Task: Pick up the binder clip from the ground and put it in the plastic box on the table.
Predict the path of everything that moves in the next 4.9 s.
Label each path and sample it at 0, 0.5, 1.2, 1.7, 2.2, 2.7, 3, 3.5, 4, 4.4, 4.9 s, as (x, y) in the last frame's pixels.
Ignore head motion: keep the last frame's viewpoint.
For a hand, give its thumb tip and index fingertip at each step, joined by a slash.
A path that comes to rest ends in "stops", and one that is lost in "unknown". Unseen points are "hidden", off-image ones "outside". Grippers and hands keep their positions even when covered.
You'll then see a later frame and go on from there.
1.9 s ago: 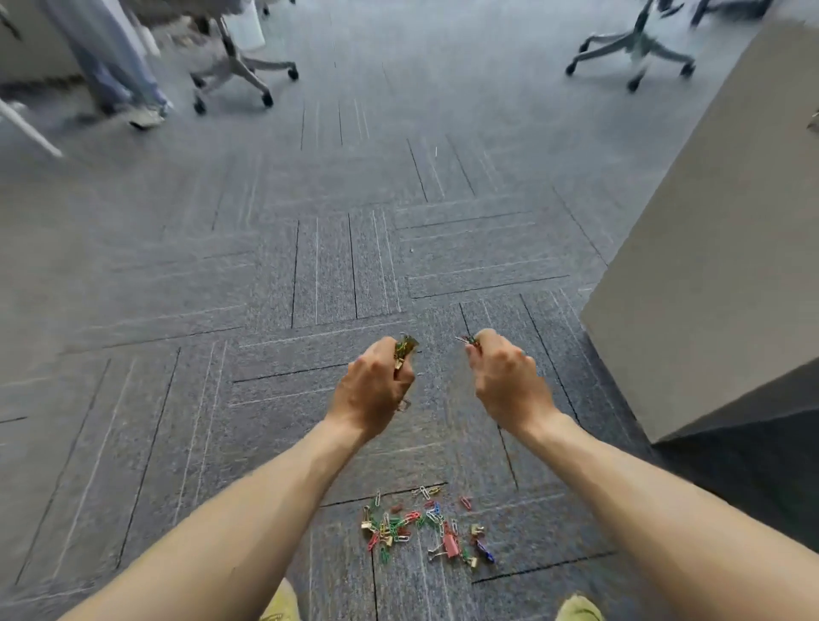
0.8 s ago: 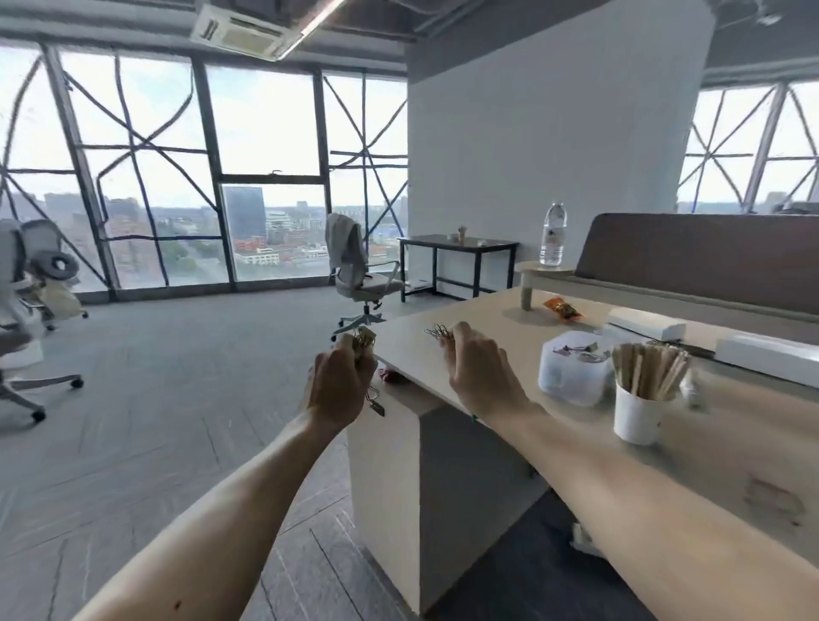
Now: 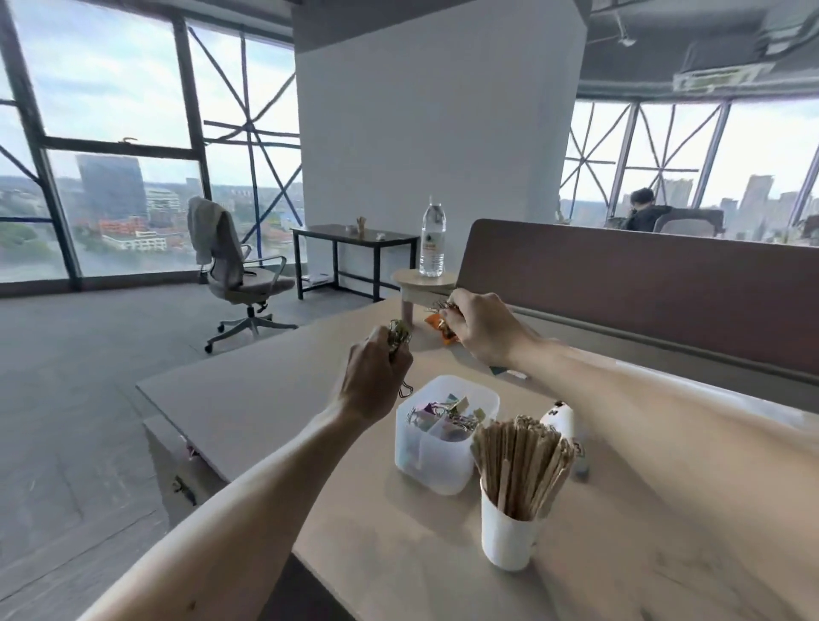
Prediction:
bunch of metallic binder clips: (398, 334) (397, 346) (431, 365) (455, 380) (448, 389) (440, 417) (440, 417) (440, 417) hidden hidden hidden
small bunch of binder clips: (449, 307) (429, 370) (446, 400) (470, 404) (466, 408) (466, 408) (466, 408) (466, 408) hidden hidden hidden
left hand: (401, 341)/(397, 352) (399, 351)/(390, 365) (426, 372)/(414, 383) (449, 384)/(439, 391) (463, 399)/(450, 382) (426, 386)/(448, 382) (427, 397)/(456, 382) (420, 366)/(419, 372) (298, 379)/(291, 396) outside unknown
right hand: (443, 310)/(451, 318) (428, 371)/(439, 382) (442, 398)/(444, 405) (471, 386)/(466, 390) (469, 382)/(452, 377) (467, 389)/(459, 389) (465, 387)/(460, 390) (456, 372)/(452, 379) (338, 373)/(358, 386) outside outside

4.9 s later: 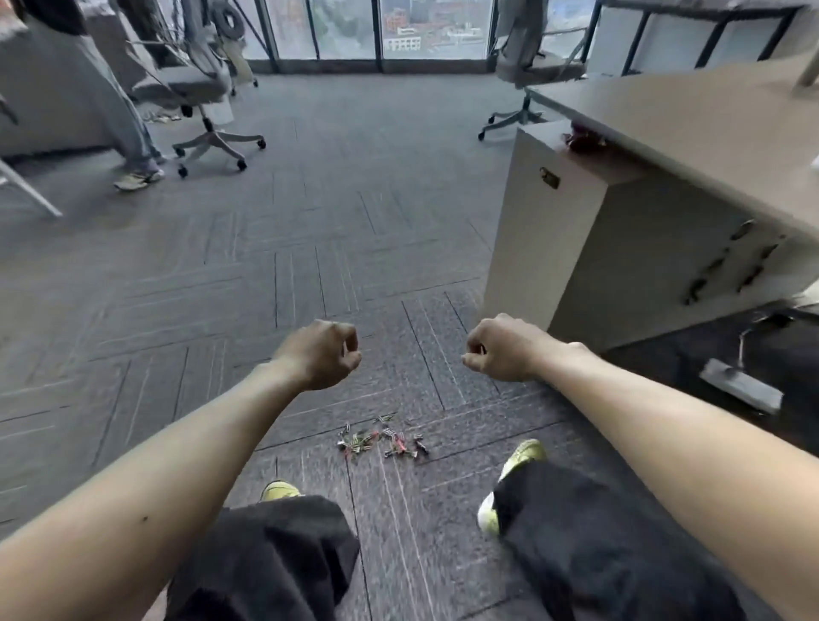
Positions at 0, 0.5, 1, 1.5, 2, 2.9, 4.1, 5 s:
pile of colorful binder clips and paper clips: (383, 443) (383, 443) (383, 443) (384, 440) (382, 439) (385, 438) (390, 446) (405, 422)
left hand: (360, 355)/(355, 353) (340, 452)/(331, 426) (355, 463)/(343, 417) (364, 452)/(346, 427) (364, 434)/(350, 414) (390, 465)/(378, 428) (394, 445)/(389, 445) (409, 412)/(402, 416)
right hand: (462, 358)/(476, 369) (428, 448)/(429, 450) (413, 449)/(421, 436) (411, 452)/(419, 442) (412, 430)/(413, 414) (401, 447)/(391, 439) (415, 433)/(411, 429) (400, 402)/(381, 413)

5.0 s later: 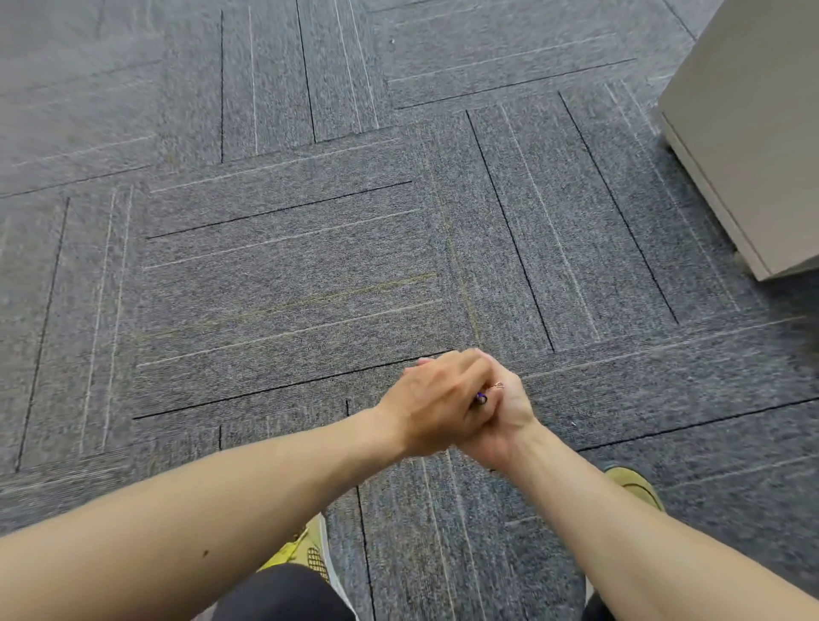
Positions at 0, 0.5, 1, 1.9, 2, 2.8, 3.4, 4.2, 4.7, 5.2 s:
pile of colorful binder clips and paper clips: (482, 398) (496, 408) (507, 402) (524, 400) (524, 402) (525, 405) (511, 408) (511, 399) (524, 396) (524, 395)
left hand: (498, 387)/(476, 387) (499, 386)/(497, 387) (405, 420)/(384, 398) (464, 405)/(432, 359) (476, 405)/(454, 359) (472, 401)/(449, 407) (519, 347)/(498, 372) (504, 326)/(506, 341) (407, 443)/(399, 395) (445, 448)/(429, 373)
right hand: (470, 347)/(422, 362) (480, 361)/(457, 362) (503, 353)/(494, 376) (519, 352)/(512, 372) (522, 355)/(514, 375) (522, 359)/(516, 380) (504, 352)/(479, 364) (503, 353)/(486, 366) (519, 355)/(510, 370) (518, 355)/(508, 372)

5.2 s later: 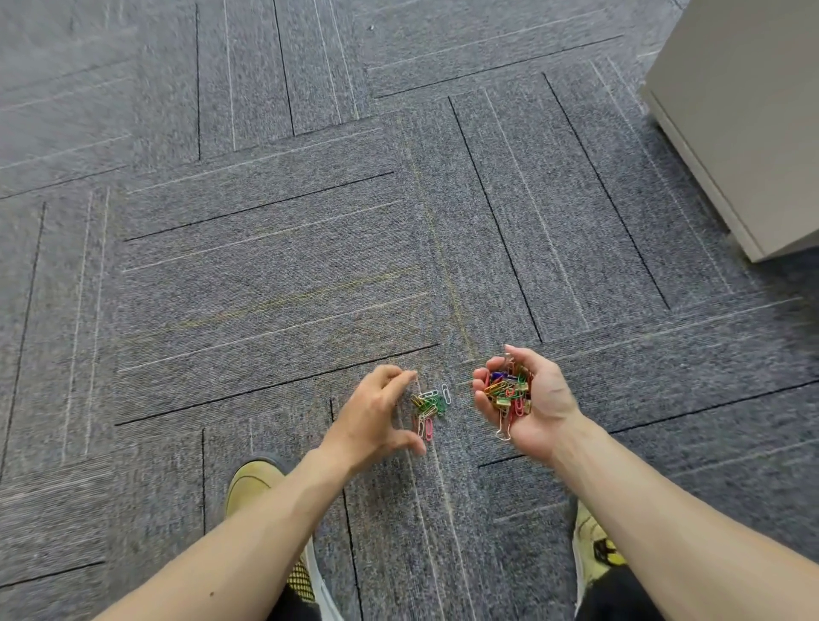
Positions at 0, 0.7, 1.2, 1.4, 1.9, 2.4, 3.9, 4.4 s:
pile of colorful binder clips and paper clips: (508, 389) (508, 397) (493, 411) (495, 398) (504, 395) (513, 397) (527, 396) (524, 395)
a few loose paper clips: (434, 412) (434, 412) (434, 412) (434, 412) (434, 412) (455, 407) (455, 399) (447, 405)
left hand: (431, 446)/(414, 369) (443, 405)/(431, 401) (503, 393)/(492, 382) (509, 405)/(504, 366) (430, 422)/(415, 417) (460, 407)/(455, 401) (443, 396)/(442, 392) (438, 390)/(434, 395)
right hand: (502, 348)/(491, 366) (502, 355)/(489, 373) (483, 364)/(470, 372) (484, 359)/(469, 375) (494, 358)/(485, 374) (502, 359)/(494, 375) (515, 357)/(507, 372) (514, 356)/(503, 371)

